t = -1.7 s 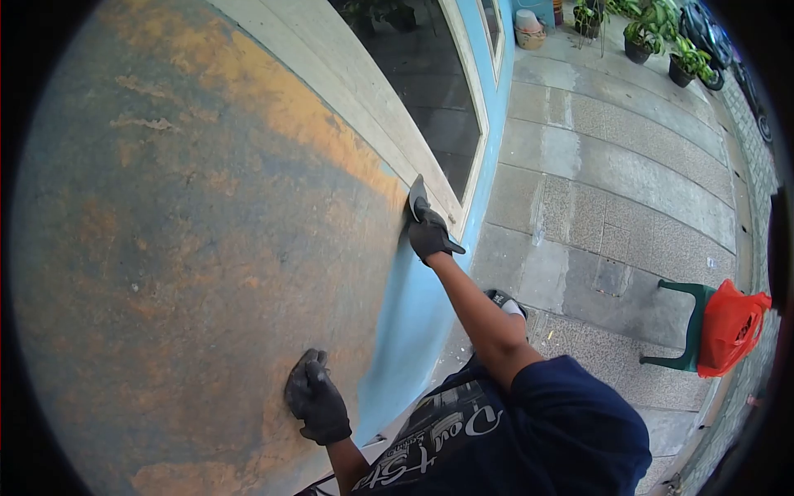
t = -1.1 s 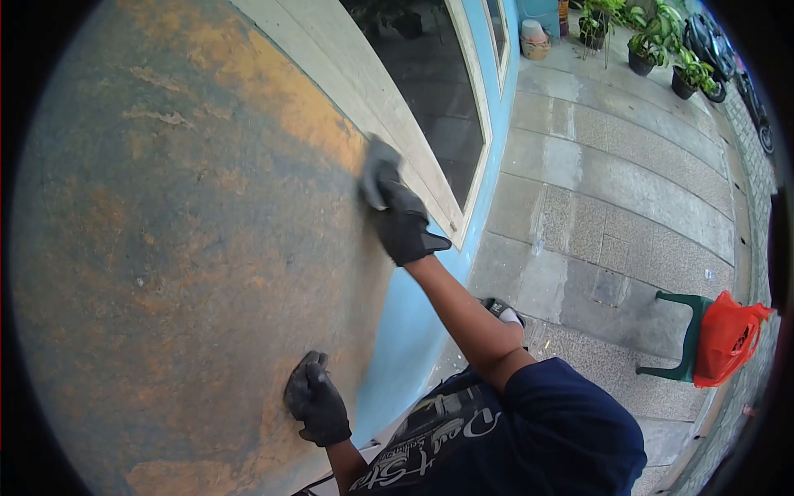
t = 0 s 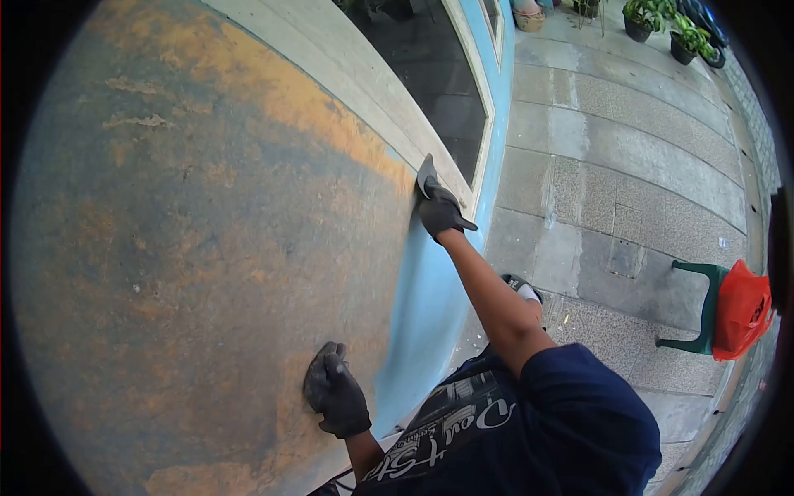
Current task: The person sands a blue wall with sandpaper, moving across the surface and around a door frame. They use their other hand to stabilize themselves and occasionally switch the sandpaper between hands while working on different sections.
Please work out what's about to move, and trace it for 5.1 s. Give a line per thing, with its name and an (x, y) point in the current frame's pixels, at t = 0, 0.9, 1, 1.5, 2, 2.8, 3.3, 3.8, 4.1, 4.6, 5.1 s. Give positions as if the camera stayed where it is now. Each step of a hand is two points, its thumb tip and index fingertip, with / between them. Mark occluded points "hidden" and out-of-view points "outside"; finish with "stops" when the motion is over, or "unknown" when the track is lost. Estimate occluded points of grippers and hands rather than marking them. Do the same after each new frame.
dark gray sandpaper sheet: (427, 176) (415, 194) (365, 176) (317, 201) (263, 239) (369, 200) (320, 216) (303, 247) (410, 231) (433, 295) (393, 388)
left hand: (328, 360)/(333, 353) (332, 361)/(332, 351) (334, 361)/(333, 351) (337, 357)/(337, 351) (336, 359)/(338, 350) (337, 377)/(337, 366) (334, 379)/(334, 368) (330, 386)/(333, 374) (331, 383)/(330, 372) (345, 405)/(343, 399) (402, 409)/(395, 393)
right hand: (413, 195)/(416, 185) (410, 218)/(407, 206) (362, 214)/(363, 187) (334, 231)/(322, 205) (300, 263)/(276, 236) (372, 237)/(366, 210) (347, 251)/(328, 219) (332, 276)/(315, 251) (408, 255)/(406, 233) (440, 310)/(433, 293) (426, 384)/(420, 386)

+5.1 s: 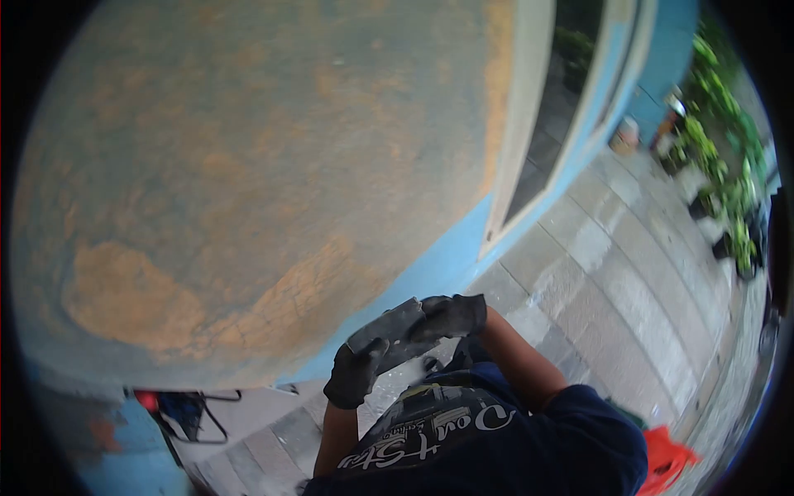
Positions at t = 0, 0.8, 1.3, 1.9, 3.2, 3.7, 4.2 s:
dark gray sandpaper sheet: (387, 326) (373, 237) (311, 258) (202, 388) (448, 169) (229, 387) (267, 380)
left hand: (385, 349)/(383, 333) (403, 225)/(364, 215) (348, 232)/(304, 236) (197, 377)/(203, 378) (378, 242)/(368, 208) (228, 376)/(227, 378) (261, 371)/(254, 376)
right hand: (419, 337)/(407, 338) (511, 134)/(497, 114) (502, 153)/(484, 133) (499, 151)/(485, 138) (491, 146)/(483, 138) (492, 150)/(481, 141) (413, 192)/(417, 139)

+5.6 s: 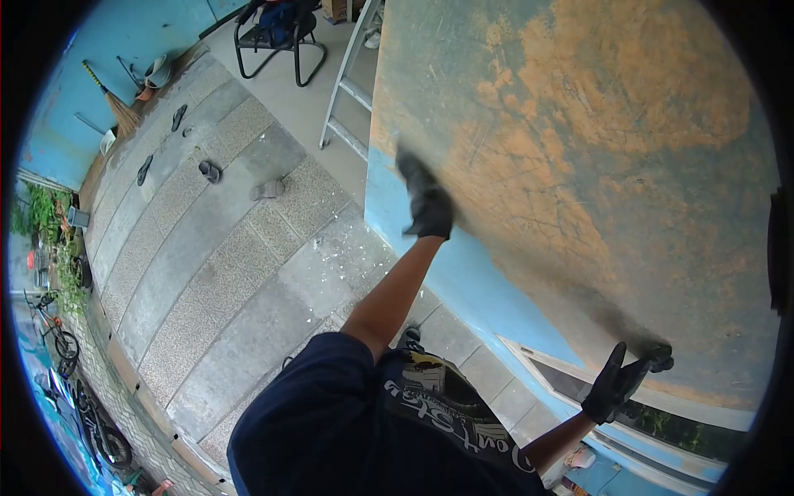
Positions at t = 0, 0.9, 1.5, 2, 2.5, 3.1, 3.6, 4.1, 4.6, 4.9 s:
dark gray sandpaper sheet: (411, 170) (509, 116) (551, 149) (564, 210) (570, 253) (623, 277) (518, 265) (502, 319) (536, 374) (542, 375)
left hand: (428, 174)/(412, 156) (518, 155)/(503, 114) (547, 193)/(534, 152) (563, 254)/(559, 223) (578, 286)/(573, 258) (612, 309)/(621, 282) (530, 277)/(527, 265) (504, 318)/(495, 320) (528, 398)/(544, 378) (519, 396)/(548, 373)
right hand: (627, 345)/(665, 347) (623, 333)/(665, 344) (613, 327)/(666, 347) (612, 348)/(663, 349) (609, 349)/(660, 358) (611, 356)/(662, 360) (609, 359)/(660, 361) (602, 375)/(641, 365) (537, 371)/(529, 360) (544, 384)/(541, 366)

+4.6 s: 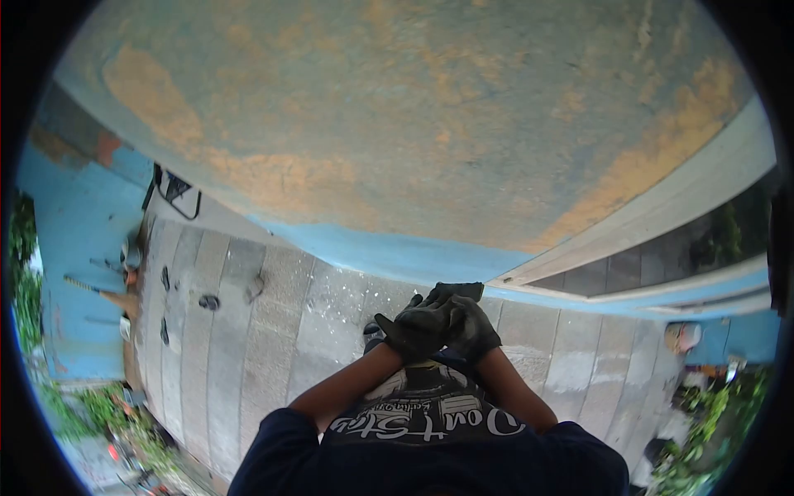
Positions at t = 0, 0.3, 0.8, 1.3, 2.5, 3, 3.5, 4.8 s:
dark gray sandpaper sheet: (454, 299) (452, 297) (436, 209) (446, 223) (470, 251) (472, 250) (454, 234) (416, 238)
left hand: (457, 329)/(465, 298) (435, 332)/(453, 291) (352, 303)/(365, 274) (315, 303)/(329, 284) (268, 242)/(289, 224) (279, 257)/(273, 254) (196, 258)/(243, 188) (319, 217)/(283, 169)
right hand: (457, 295)/(444, 290) (462, 304)/(451, 288) (444, 220)/(471, 210) (420, 238)/(432, 226) (449, 241)/(471, 234) (446, 246)/(465, 236) (423, 233)/(444, 218) (391, 236)/(414, 232)

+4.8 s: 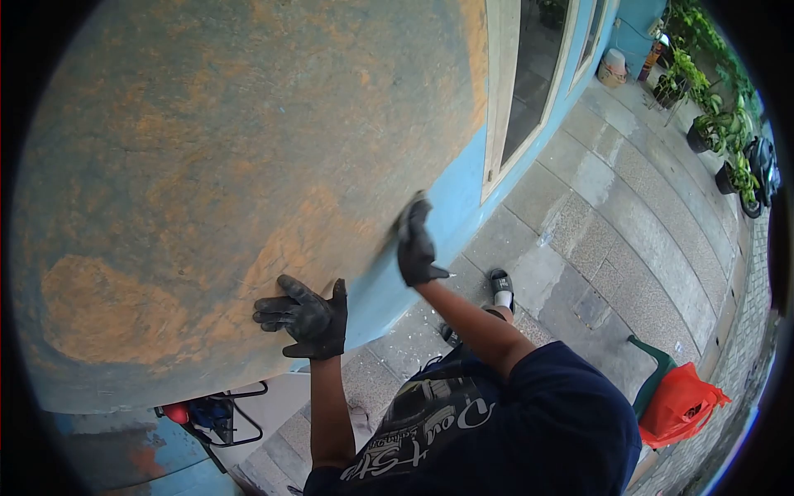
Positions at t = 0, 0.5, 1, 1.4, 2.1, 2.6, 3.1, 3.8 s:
dark gray sandpaper sheet: (412, 213) (395, 231) (347, 293) (414, 215) (377, 286) (364, 353) (333, 372) (258, 380)
left hand: (340, 281)/(275, 278) (349, 310)/(284, 292) (363, 315)/(291, 298) (362, 337)/(282, 322) (353, 333)/(284, 327) (357, 376)/(346, 361) (333, 382)/(335, 376) (257, 366)/(251, 371)
right hand: (397, 235)/(406, 212) (387, 255)/(390, 232) (359, 298)/(356, 270) (410, 246)/(418, 222) (380, 300)/(376, 285) (369, 350)/(364, 351) (387, 354)/(374, 347) (419, 307)/(413, 306)

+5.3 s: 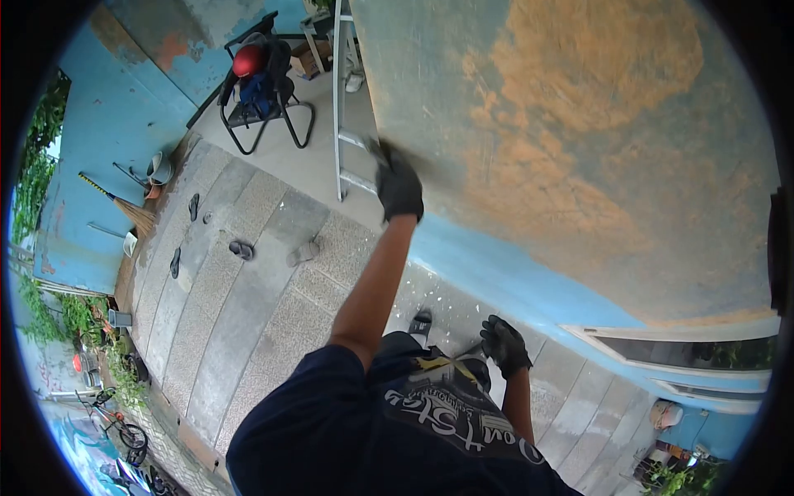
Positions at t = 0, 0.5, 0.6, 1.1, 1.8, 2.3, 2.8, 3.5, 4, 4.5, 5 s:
dark gray sandpaper sheet: (382, 155) (406, 204) (374, 166) (482, 289) (536, 345) (570, 457) outside outside outside outside outside
left hand: (400, 157)/(396, 159) (405, 190)/(420, 193) (389, 166)/(397, 172) (485, 283)/(481, 294) (526, 331)/(522, 329) (579, 445)/(575, 441) outside outside outside outside (682, 490)/(682, 489)
right hand: (498, 326)/(491, 319) (503, 330)/(497, 323) (508, 335)/(500, 328) (502, 332)/(495, 326) (548, 357)/(546, 345) (572, 466)/(570, 456) outside outside outside outside outside

